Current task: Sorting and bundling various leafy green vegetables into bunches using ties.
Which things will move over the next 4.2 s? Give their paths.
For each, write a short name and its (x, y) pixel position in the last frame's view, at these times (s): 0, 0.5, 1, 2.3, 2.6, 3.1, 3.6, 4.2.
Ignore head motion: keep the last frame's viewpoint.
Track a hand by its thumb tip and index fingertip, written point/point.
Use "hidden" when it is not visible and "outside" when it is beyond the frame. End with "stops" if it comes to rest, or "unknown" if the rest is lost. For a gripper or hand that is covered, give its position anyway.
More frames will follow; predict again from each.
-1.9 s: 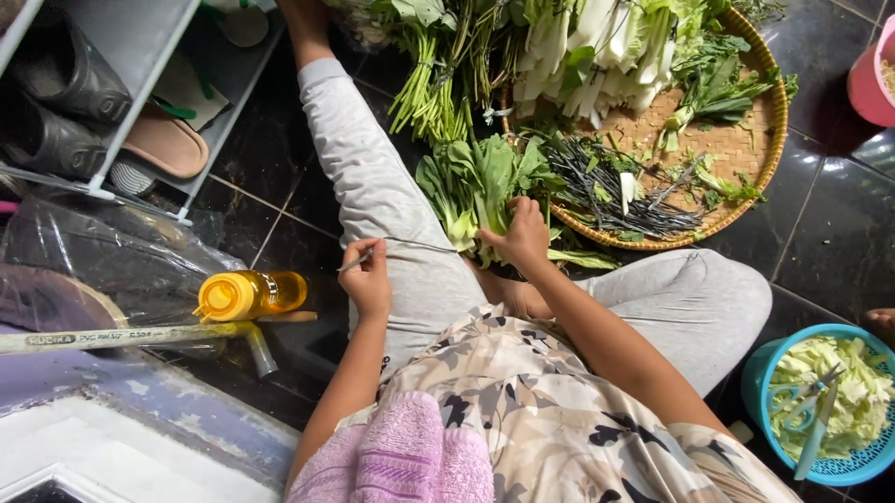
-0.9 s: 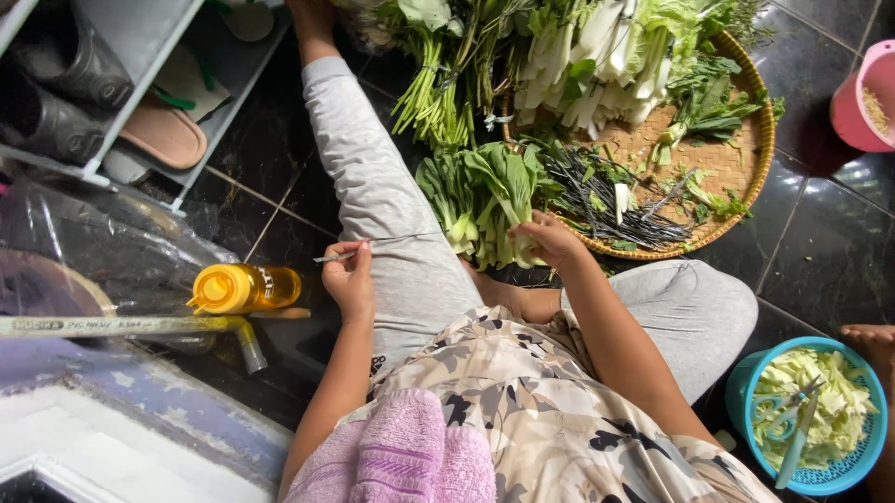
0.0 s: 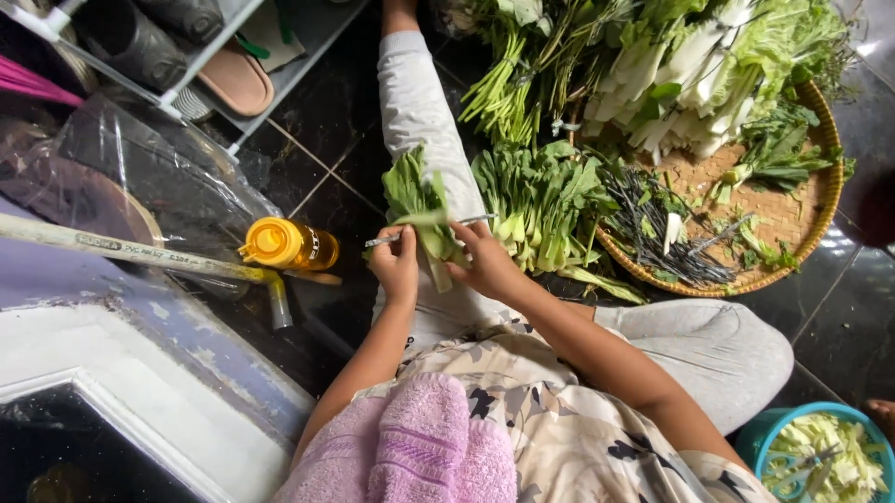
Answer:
thin dark twist tie: (427, 229) (412, 232) (410, 239) (434, 229) (439, 229) (430, 231) (448, 227) (445, 226)
left hand: (409, 229)/(410, 234) (412, 229)/(412, 229) (417, 231)/(411, 231) (422, 225)/(408, 213) (422, 241)/(403, 215) (417, 238)/(405, 218) (440, 235)/(436, 231) (425, 232)/(427, 221)
right hand: (446, 270)/(449, 223) (432, 226)/(431, 217) (441, 250)/(449, 243) (467, 258)/(478, 240) (487, 245)/(487, 243) (458, 222)/(464, 209) (450, 258)/(448, 233) (538, 183)/(539, 184)

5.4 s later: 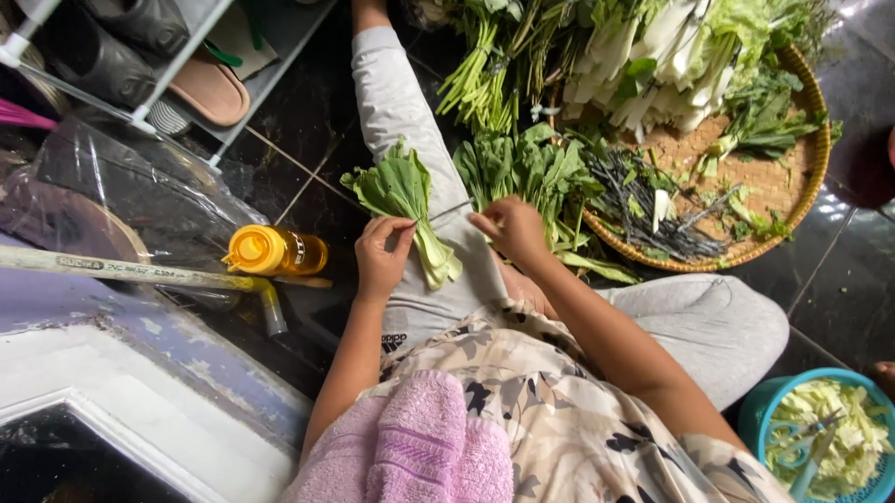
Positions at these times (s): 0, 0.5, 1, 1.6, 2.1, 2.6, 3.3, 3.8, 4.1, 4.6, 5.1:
small bunch of bok choy: (410, 210) (417, 210) (424, 220) (424, 222) (425, 220) (426, 220) (426, 219) (429, 221) stops
thin dark twist tie: (428, 219) (427, 229) (437, 236) (433, 240) (432, 234) (433, 236) (435, 230) (436, 234) stops
left hand: (413, 228)/(413, 226) (429, 236)/(427, 231) (436, 239)/(436, 235) (438, 245)/(433, 229) (435, 241)/(432, 238) (429, 235)/(428, 235) (424, 228)/(426, 229) (424, 230)/(425, 231) (422, 229)/(422, 229) (405, 225)/(405, 226) (409, 227)/(407, 227)
right hand: (470, 220)/(484, 218) (429, 223)/(432, 221) (442, 240)/(444, 237) (434, 240)/(436, 236) (435, 227)/(436, 230) (438, 244)/(438, 239) (444, 238)/(440, 221) (442, 245)/(449, 231) (439, 247)/(448, 241) (463, 247)/(463, 243) (469, 245)/(470, 240)

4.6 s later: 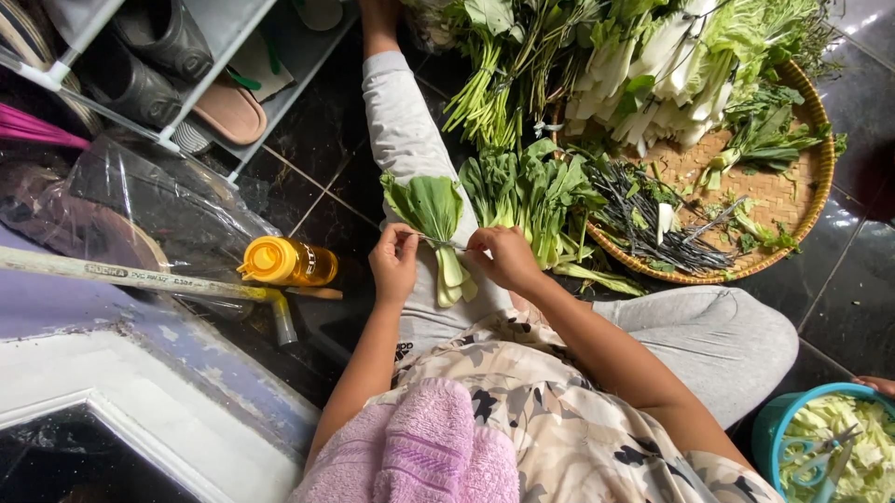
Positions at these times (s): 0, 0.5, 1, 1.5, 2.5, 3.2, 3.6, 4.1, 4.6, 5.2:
left hand: (414, 234)/(414, 234) (418, 235)/(416, 236) (451, 252)/(449, 242) (440, 243)/(438, 241) (426, 239)/(422, 237) (434, 245)/(440, 240) (434, 243)/(434, 241) stops
right hand: (470, 256)/(471, 252) (476, 254)/(477, 249) (446, 242)/(446, 235) (446, 233)/(446, 229) (449, 242)/(449, 230) (437, 246)/(444, 247) (438, 235)/(435, 232) (433, 238)/(436, 240) (438, 234)/(445, 234) (435, 236)/(436, 238)

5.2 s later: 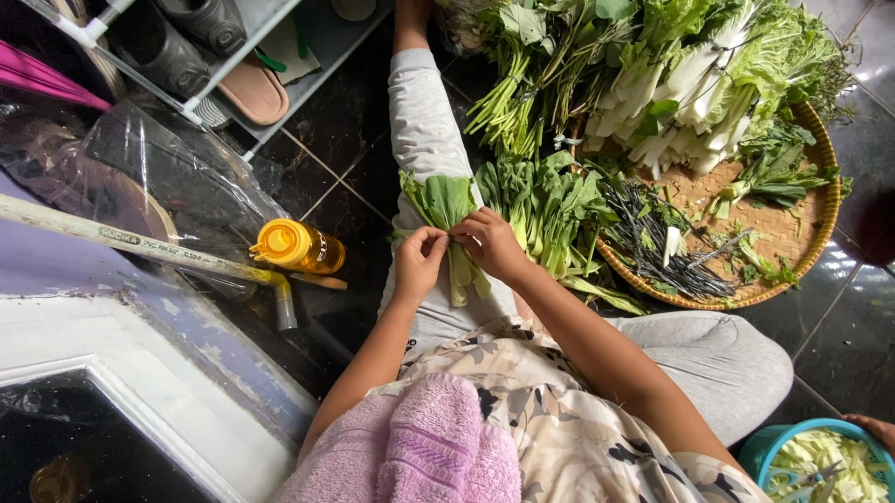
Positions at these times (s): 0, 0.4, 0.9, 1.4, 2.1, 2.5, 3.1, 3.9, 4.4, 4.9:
small bunch of bok choy: (449, 226) (446, 224) (447, 224) (449, 223) (446, 222) (445, 225) (446, 225) (446, 224) (450, 223) (637, 205)
left hand: (448, 238)/(448, 238) (444, 237)/(442, 237) (444, 235)/(448, 237) (446, 233)/(447, 237) (445, 232)/(448, 235) (447, 233)/(447, 238) (446, 233)/(448, 236) (444, 227)/(434, 234) (439, 224)/(432, 220) (549, 262)/(543, 237)
right hand: (454, 235)/(455, 237) (451, 241)/(452, 237) (452, 237)/(455, 235) (457, 237)/(458, 233) (453, 237)/(455, 232) (459, 240)/(458, 235) (454, 239)/(456, 238) (462, 256)/(466, 249) (459, 273)/(476, 254) (631, 231)/(638, 230)

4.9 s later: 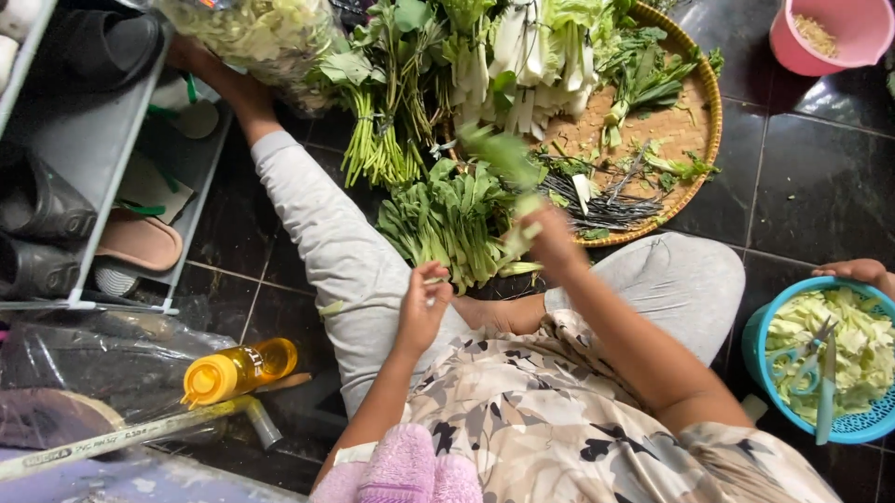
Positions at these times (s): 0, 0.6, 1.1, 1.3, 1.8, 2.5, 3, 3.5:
small bunch of bok choy: (515, 189) (640, 61) (625, 53) stops
thin dark twist tie: hidden hidden hidden hidden (584, 172) (417, 285) (392, 306) hidden
small loose green leaf: (331, 309) (331, 309) (331, 309) (331, 309) (331, 309) (331, 309) (328, 307) (384, 135)
left hand: (450, 287)/(437, 264) (464, 280)/(454, 261) (476, 277)/(477, 265) (462, 267)/(465, 257) (456, 266)/(459, 257) (398, 275)/(400, 275) (335, 318)/(322, 303) (415, 199)/(420, 189)
right hand: (512, 220)/(522, 214) (622, 85)/(654, 82) (628, 159)/(637, 149) (600, 161)/(599, 157) (583, 155)/(587, 153) (450, 287)/(453, 292) (452, 313)/(453, 315) (449, 330)/(453, 331)

